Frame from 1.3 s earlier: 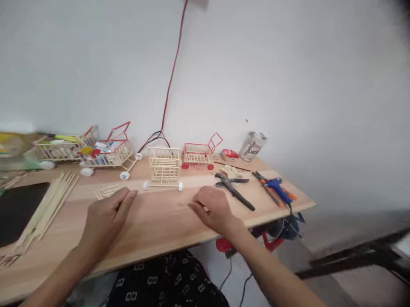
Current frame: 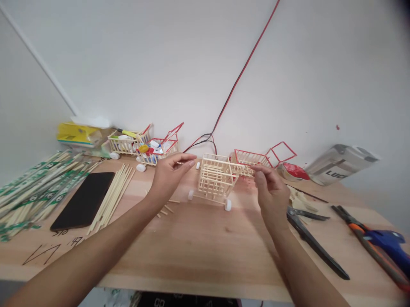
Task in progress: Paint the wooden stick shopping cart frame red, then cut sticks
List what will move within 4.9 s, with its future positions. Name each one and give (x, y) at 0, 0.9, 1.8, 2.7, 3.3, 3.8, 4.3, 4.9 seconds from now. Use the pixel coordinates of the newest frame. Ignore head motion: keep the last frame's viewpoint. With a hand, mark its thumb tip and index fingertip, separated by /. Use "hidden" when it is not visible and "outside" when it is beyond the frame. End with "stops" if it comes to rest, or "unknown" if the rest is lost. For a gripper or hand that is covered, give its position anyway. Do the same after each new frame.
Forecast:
left hand: (195, 162)/(196, 159) (198, 164)/(202, 161) (202, 165)/(206, 166) (203, 165)/(205, 167) (204, 173)/(203, 168) (227, 179)/(232, 175) (228, 177)/(227, 179) (229, 177)/(226, 180)
right hand: (258, 173)/(251, 167) (243, 174)/(241, 169) (240, 173)/(238, 174) (246, 171)/(242, 171) (243, 172)/(239, 171) (241, 172)/(236, 174) stops

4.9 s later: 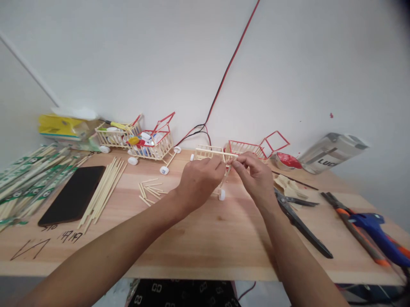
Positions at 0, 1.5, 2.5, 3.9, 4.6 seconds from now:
left hand: (221, 167)/(218, 170) (190, 156)/(195, 152) (193, 160)/(197, 155) (195, 158)/(199, 158) (191, 163)/(194, 159)

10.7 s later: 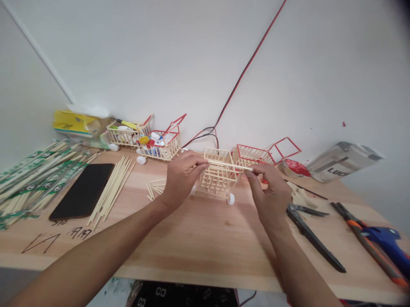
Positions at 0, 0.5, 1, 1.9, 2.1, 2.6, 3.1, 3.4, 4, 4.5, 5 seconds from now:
left hand: (207, 163)/(209, 168) (207, 163)/(210, 167) (206, 164)/(209, 167) (206, 164)/(209, 167) (206, 164)/(209, 167) (205, 166)/(205, 156) (205, 168)/(205, 169) (206, 167)/(205, 168) (211, 170)/(208, 163) (210, 172)/(208, 160) (202, 166)/(207, 162)

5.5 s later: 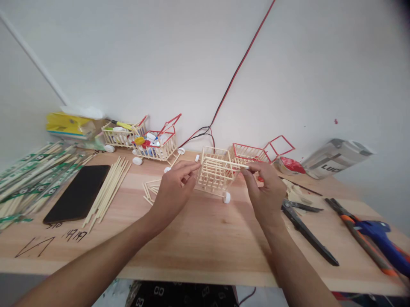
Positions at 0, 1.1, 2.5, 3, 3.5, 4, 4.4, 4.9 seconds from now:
left hand: (195, 175)/(205, 166) (192, 159)/(181, 175) (203, 162)/(208, 155) (209, 160)/(214, 159) (208, 160)/(214, 160) (207, 160)/(213, 159) (207, 162)/(210, 151) (204, 160)/(206, 164)

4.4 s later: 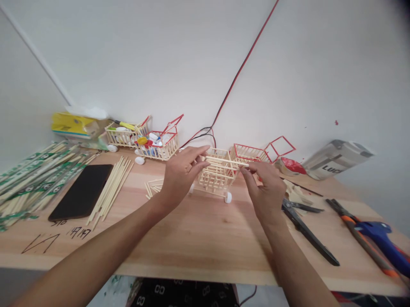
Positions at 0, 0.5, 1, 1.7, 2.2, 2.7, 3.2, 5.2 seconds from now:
unpainted wooden stick shopping cart: (215, 174) (215, 174) (215, 174) (215, 174) (215, 174) (215, 174) (217, 174) (220, 191)
thin wooden handle stick: (227, 161) (228, 162) (227, 162) (226, 161) (227, 161) (227, 160) (229, 160) (257, 162)
left hand: (209, 161)/(212, 150) (206, 159)/(207, 163) (205, 161)/(206, 165) (204, 161)/(206, 164) (196, 160)/(200, 155) (199, 173)/(199, 168) (202, 179)/(200, 170) (269, 259)/(249, 209)
right hand: (243, 169)/(242, 171) (244, 169)/(242, 170) (243, 169)/(242, 172) (243, 169)/(242, 171) (243, 168)/(242, 171) (243, 169)/(243, 170) (248, 169)/(246, 169) (229, 169)/(224, 167)

